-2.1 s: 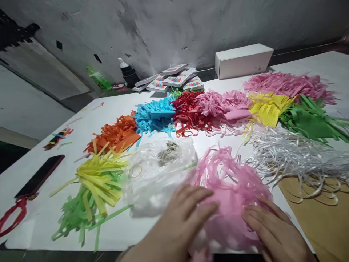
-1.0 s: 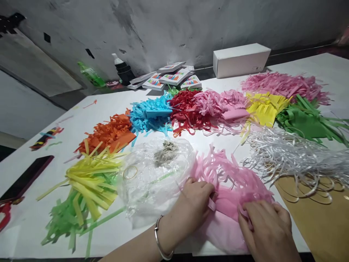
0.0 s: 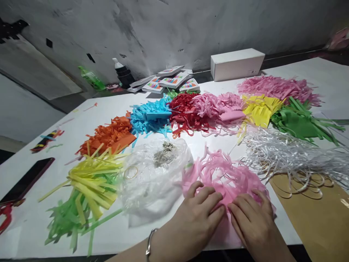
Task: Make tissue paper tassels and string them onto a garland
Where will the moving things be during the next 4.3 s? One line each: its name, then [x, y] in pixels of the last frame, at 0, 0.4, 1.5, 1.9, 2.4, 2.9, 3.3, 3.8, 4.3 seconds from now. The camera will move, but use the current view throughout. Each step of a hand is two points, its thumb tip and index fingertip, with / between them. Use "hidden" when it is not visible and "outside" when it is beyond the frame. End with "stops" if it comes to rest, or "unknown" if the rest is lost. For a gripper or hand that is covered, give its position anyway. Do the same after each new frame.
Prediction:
pink tissue paper tassel: [227, 199] [227, 199] [220, 201] [218, 198] [217, 196] [217, 197] [216, 196] [212, 193] [215, 196]
left hand: [219, 211]/[224, 210] [221, 214]/[222, 209] [204, 201]/[207, 205] [205, 195]/[205, 199] [212, 203]/[212, 205] [201, 196]/[203, 200] [209, 201]/[210, 203] [207, 199]/[209, 203] [201, 199]/[205, 202]
right hand: [233, 209]/[227, 210] [238, 217]/[226, 210] [237, 200]/[233, 203] [229, 199]/[228, 198] [226, 208]/[218, 205] [232, 195]/[231, 201] [224, 203]/[219, 206] [220, 203]/[212, 204] [230, 197]/[226, 201]

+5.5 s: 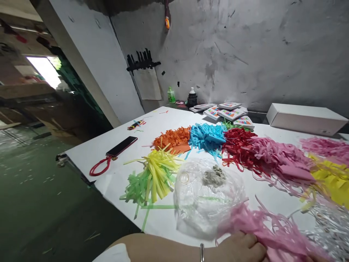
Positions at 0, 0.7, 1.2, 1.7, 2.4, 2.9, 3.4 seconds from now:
pink tissue paper tassel: [270, 247] [272, 250] [221, 235] [209, 224] [207, 226] [210, 231] [210, 234]
pink fringed tissue sheet: hidden hidden [252, 221] [236, 200] [234, 199] [236, 199] [237, 199]
left hand: outside/[264, 260] [270, 261]/[267, 251] [223, 235]/[229, 236] [208, 228]/[210, 228] [204, 212]/[206, 205] [204, 214]/[205, 222] [203, 214]/[206, 223]

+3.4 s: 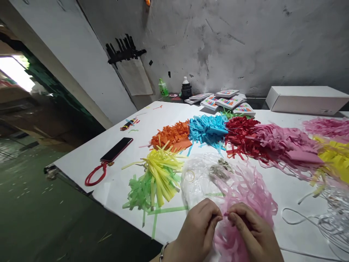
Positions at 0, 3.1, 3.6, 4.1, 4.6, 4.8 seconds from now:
pink tissue paper tassel: [228, 237] hidden [218, 240] [220, 242] [230, 242] [230, 243]
pink fringed tissue sheet: [250, 193] [253, 200] stops
left hand: [217, 215]/[221, 224] [201, 181]/[203, 183] [203, 179]/[205, 178] [204, 172]/[206, 173] [227, 210]/[226, 207] [224, 210]/[225, 207]

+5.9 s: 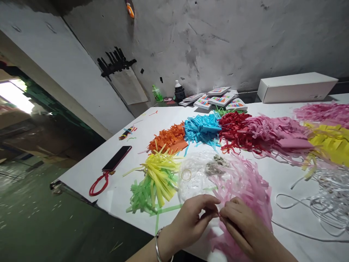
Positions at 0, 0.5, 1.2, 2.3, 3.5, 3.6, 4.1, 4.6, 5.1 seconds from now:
pink tissue paper tassel: [222, 237] [223, 237] [223, 236] [224, 236] [140, 180] [134, 176] stops
pink fringed tissue sheet: [249, 192] [249, 192] [249, 192] [249, 192] [259, 210] [259, 213] [298, 243] [292, 234] [298, 247]
left hand: [213, 213]/[221, 206] [212, 212]/[221, 207] [212, 209]/[216, 213] [215, 210]/[216, 218] unknown
right hand: [223, 217]/[224, 229] [224, 213]/[223, 223] [223, 214]/[223, 224] [222, 216]/[222, 227] [275, 224]/[268, 213] [278, 227]/[269, 215] outside outside/[305, 254] outside

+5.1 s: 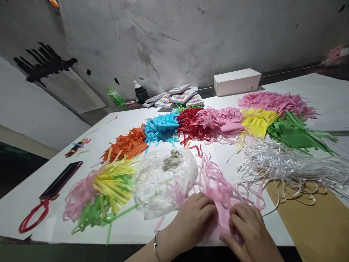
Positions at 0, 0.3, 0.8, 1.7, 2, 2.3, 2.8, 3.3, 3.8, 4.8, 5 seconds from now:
pink fringed tissue sheet: [222, 207] [222, 210] [225, 216] [227, 213] [221, 212] [227, 215] [217, 213] [226, 214] [219, 205] [213, 197] [221, 198]
left hand: [212, 216]/[218, 216] [209, 218]/[214, 205] [209, 219]/[214, 203] [218, 235]/[219, 206] [217, 238]/[218, 208] outside/[220, 217] [219, 254]/[218, 213] [214, 236]/[219, 217] [202, 210]/[209, 212] [180, 188]/[188, 178] [211, 206]/[218, 204]
right hand: [228, 230]/[233, 233] [235, 227]/[240, 235] [270, 213]/[282, 197] [241, 205]/[244, 191] [232, 236]/[227, 219] [241, 225]/[246, 202] [213, 236]/[210, 208] [250, 215]/[250, 194] [235, 212]/[231, 211] [231, 193]/[234, 200] [230, 192]/[234, 199]

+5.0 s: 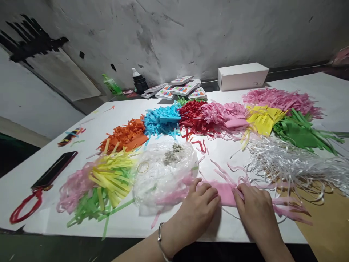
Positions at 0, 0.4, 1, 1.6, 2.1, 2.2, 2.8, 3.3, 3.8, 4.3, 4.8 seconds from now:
pink fringed tissue sheet: [225, 194] [219, 192] [221, 212] [219, 209] [220, 205] [220, 205] [216, 208] [213, 211] [212, 211] [214, 211] [210, 210]
left hand: [215, 202]/[222, 201] [212, 200]/[217, 202] [221, 242]/[217, 210] [211, 216]/[216, 219] [206, 195]/[206, 200] [206, 195]/[206, 199] [210, 203]/[214, 208] [202, 204]/[206, 208] [197, 208]/[207, 203] [203, 206]/[203, 211] [204, 202]/[202, 206]
right hand: [235, 188]/[238, 195] [230, 204]/[222, 196] [234, 225]/[223, 218] [231, 220]/[222, 216] [234, 201]/[236, 207] [236, 199]/[237, 203] [222, 210]/[216, 208] [231, 216]/[220, 207] [228, 218]/[217, 212] [229, 214]/[224, 215] [220, 214]/[213, 211]

